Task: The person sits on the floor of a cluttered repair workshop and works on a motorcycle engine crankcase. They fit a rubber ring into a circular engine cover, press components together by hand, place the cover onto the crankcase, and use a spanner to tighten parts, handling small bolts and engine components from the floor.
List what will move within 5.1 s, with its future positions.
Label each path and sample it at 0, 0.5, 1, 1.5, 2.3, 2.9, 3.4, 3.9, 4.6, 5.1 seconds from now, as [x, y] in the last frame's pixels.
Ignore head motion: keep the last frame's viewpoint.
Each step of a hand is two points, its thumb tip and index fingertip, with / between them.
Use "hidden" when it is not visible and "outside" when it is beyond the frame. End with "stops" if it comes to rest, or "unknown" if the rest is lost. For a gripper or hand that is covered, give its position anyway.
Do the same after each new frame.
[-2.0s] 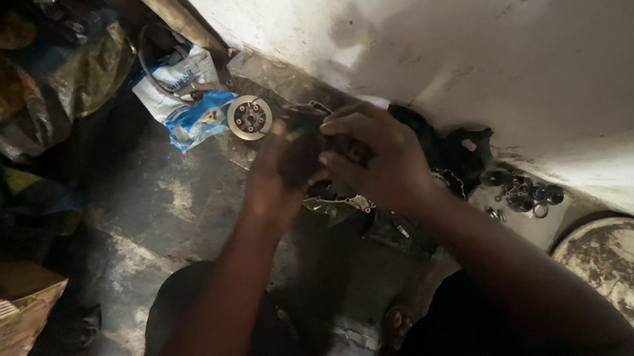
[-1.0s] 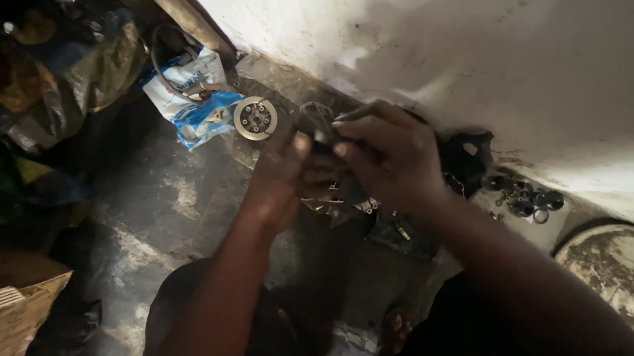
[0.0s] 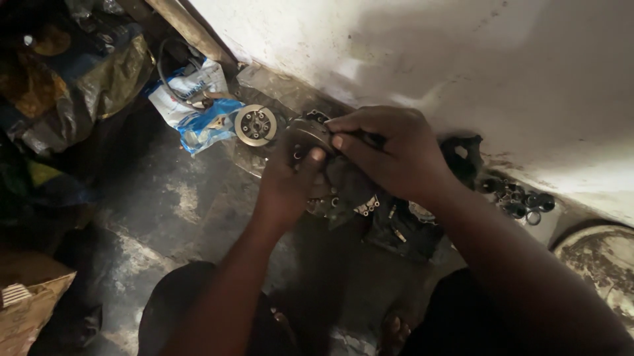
dark engine part with round cover: [309, 141] [309, 145] [313, 146] [321, 165] [319, 158] [322, 159] [282, 146] [289, 161] [282, 160] [281, 160]
dark cleaning rag: [349, 180] [361, 148] [362, 147] [369, 155] [361, 151] [360, 146] [354, 148] [320, 175] [332, 181] [338, 173]
left hand: [320, 153]/[313, 137] [320, 152]/[308, 133] [321, 157]/[315, 141] [328, 177]/[329, 166] [321, 166]/[301, 134] [322, 169]/[309, 140] [268, 116]/[288, 117] [254, 123]/[294, 129] [247, 125]/[297, 130] [248, 125]/[296, 130]
right hand: [339, 140]/[334, 127] [337, 142]/[338, 127] [342, 141]/[345, 130] [343, 161]/[346, 153] [344, 158]/[343, 141] [341, 163]/[361, 156] [336, 164]/[340, 148] [298, 204]/[304, 136] [302, 192]/[294, 136] [314, 176]/[311, 132]

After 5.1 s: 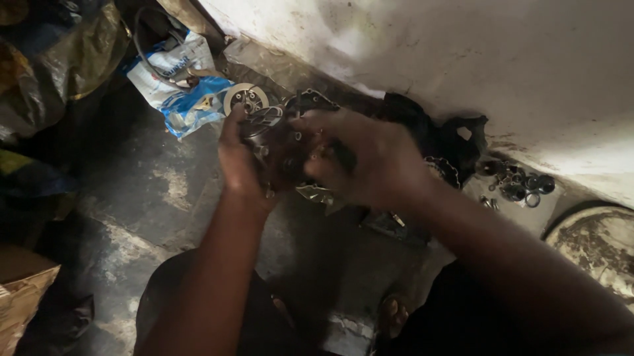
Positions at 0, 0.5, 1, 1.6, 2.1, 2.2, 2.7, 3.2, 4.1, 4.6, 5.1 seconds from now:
dark engine part with round cover: [275, 144] [276, 149] [273, 148] [263, 135] [268, 133] [265, 131] [266, 133] [267, 131] [267, 133] [272, 132] [265, 127]
dark cleaning rag: [339, 158] [316, 185] [315, 188] [315, 182] [330, 179] [326, 180] [326, 197] [330, 196] [324, 165] [327, 157] [337, 161]
left hand: [237, 106]/[291, 111] [238, 108]/[295, 120] [235, 107]/[293, 120] [224, 101]/[267, 91] [259, 120]/[274, 81] [254, 119]/[269, 79] [255, 122]/[270, 86] [250, 120]/[266, 81] [246, 114]/[271, 85] [247, 111]/[276, 82] [238, 106]/[263, 79]
right hand: [312, 162]/[309, 113] [302, 185]/[299, 164] [302, 188]/[301, 166] [294, 187]/[300, 162] [314, 150]/[319, 153] [307, 164]/[313, 150] [308, 159]/[309, 146] [310, 153]/[313, 161] [300, 185]/[300, 128] [302, 181]/[314, 126] [308, 165]/[316, 102]

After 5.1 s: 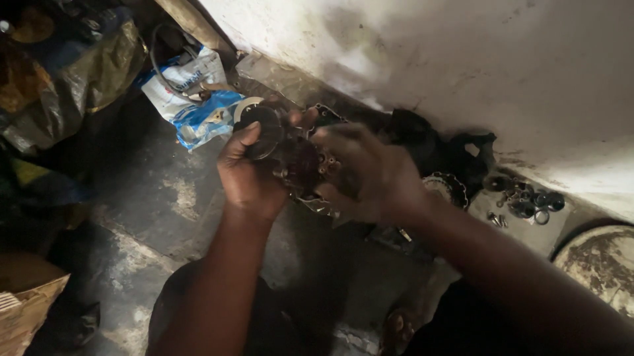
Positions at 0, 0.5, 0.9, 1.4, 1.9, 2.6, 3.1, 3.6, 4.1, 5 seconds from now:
dark engine part with round cover: [277, 146] [279, 146] [280, 146] [280, 144] [275, 143] [273, 144] [276, 141] [301, 148] [374, 143] [380, 146]
dark cleaning rag: [347, 180] [346, 169] [349, 174] [349, 170] [343, 186] [344, 185] [347, 185] [349, 182] [373, 164] [358, 189]
left hand: [252, 126]/[277, 99] [254, 128]/[278, 100] [256, 127]/[279, 102] [255, 125]/[277, 102] [250, 125]/[274, 103] [249, 124]/[269, 103] [253, 125]/[270, 101] [270, 121]/[300, 112] [305, 131]/[313, 134] [289, 127]/[290, 128]
right hand: [318, 183]/[328, 122] [318, 182]/[318, 119] [321, 191]/[329, 122] [319, 187]/[318, 121] [321, 190]/[314, 131] [322, 187]/[313, 121] [333, 185]/[320, 129] [323, 185]/[325, 127] [364, 158]/[366, 135] [355, 193]/[347, 171]

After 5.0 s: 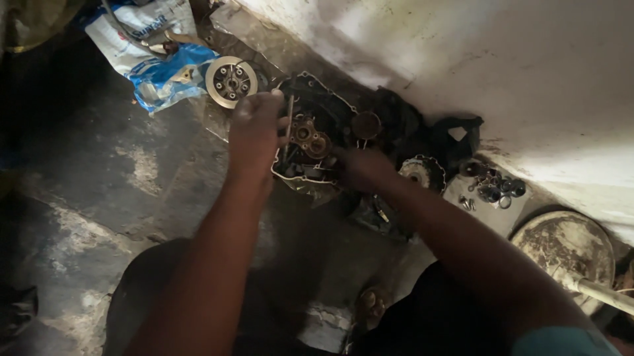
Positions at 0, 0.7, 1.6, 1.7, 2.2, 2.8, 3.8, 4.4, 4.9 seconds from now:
dark cleaning rag: [342, 168] [349, 124] [340, 142] [346, 134] [352, 151] [335, 148] [311, 146] [301, 135] [295, 133]
round brass-coloured gear: [316, 146] [316, 146] [316, 146] [316, 146] [316, 146] hidden hidden [289, 142] [271, 125]
left hand: [279, 95]/[278, 97] [301, 108]/[319, 120] [292, 103]/[297, 106] [300, 104]/[292, 103] [284, 101]/[271, 100] [279, 103]/[264, 99] [265, 111]/[262, 109] [283, 104]/[297, 112] [264, 91]/[306, 89]
right hand: [338, 173]/[331, 148] [333, 130]/[330, 111] [325, 159]/[331, 141] [329, 149]/[337, 138] [355, 160]/[364, 151] [334, 154]/[336, 134] [312, 154]/[315, 138] [309, 140]/[308, 113] [300, 156]/[294, 116]

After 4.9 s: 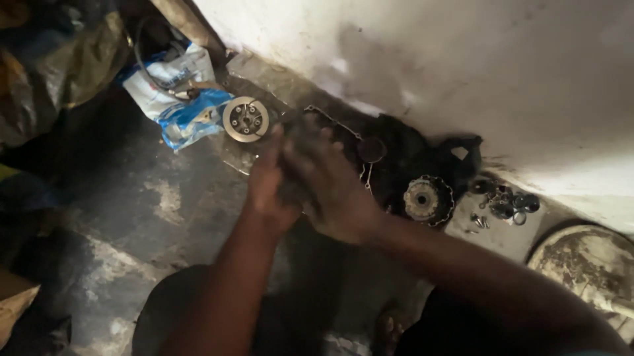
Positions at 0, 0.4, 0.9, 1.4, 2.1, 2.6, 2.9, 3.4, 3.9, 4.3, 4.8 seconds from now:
dark cleaning rag: [302, 158] [342, 161] [344, 178] [302, 157] [366, 140] [393, 131] [316, 159] [379, 126] [411, 106] [335, 149] [372, 145]
long steel shaft with lever end: [303, 151] [303, 151] [303, 151] [312, 151] [326, 150] [330, 129] [362, 131] [340, 148] [314, 106] [288, 130] [295, 134]
round brass-coloured gear: [281, 153] [265, 139] [325, 164] hidden hidden hidden hidden hidden hidden hidden hidden
left hand: [273, 124]/[311, 119] [239, 111]/[270, 107] [274, 137]/[283, 145] [265, 130]/[265, 128] [303, 122]/[318, 135] [313, 149]/[314, 153] [307, 153]/[312, 140] [311, 144]/[313, 136] [294, 132]/[299, 136] [310, 151]/[318, 146] [291, 143]/[311, 143]
right hand: [307, 179]/[300, 144] [326, 194]/[326, 175] [330, 166]/[323, 158] [286, 152]/[292, 145] [351, 147]/[345, 134] [379, 123]/[387, 98] [331, 203]/[319, 143] [386, 139]/[383, 111] [422, 103]/[415, 98] [333, 173]/[342, 142] [398, 120]/[389, 119]

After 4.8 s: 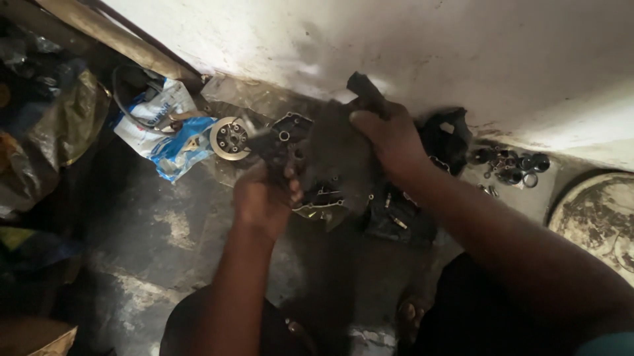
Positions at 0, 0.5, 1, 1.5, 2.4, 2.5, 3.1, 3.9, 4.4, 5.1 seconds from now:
dark cleaning rag: [340, 143] [324, 205] [311, 217] [304, 234] [305, 227] [302, 220] [300, 217] [301, 213] [308, 209] [314, 214]
long steel shaft with lever end: [266, 148] [302, 130] [325, 136] [345, 144] [354, 149] stops
left hand: [265, 158]/[284, 153] [293, 166]/[304, 163] [308, 187]/[318, 167] [311, 190]/[325, 178] [316, 215]/[324, 187] [312, 222]/[322, 189] [316, 207]/[322, 189] [311, 207]/[328, 200] [313, 212]/[328, 201] [312, 206]/[329, 194]
right hand: [357, 114]/[351, 114] [320, 220]/[293, 191] [320, 251]/[293, 218] [316, 260]/[290, 224] [314, 264]/[284, 226] [317, 260]/[286, 222] [315, 251]/[285, 215] [316, 242]/[275, 207] [318, 248]/[267, 196] [315, 247]/[273, 207]

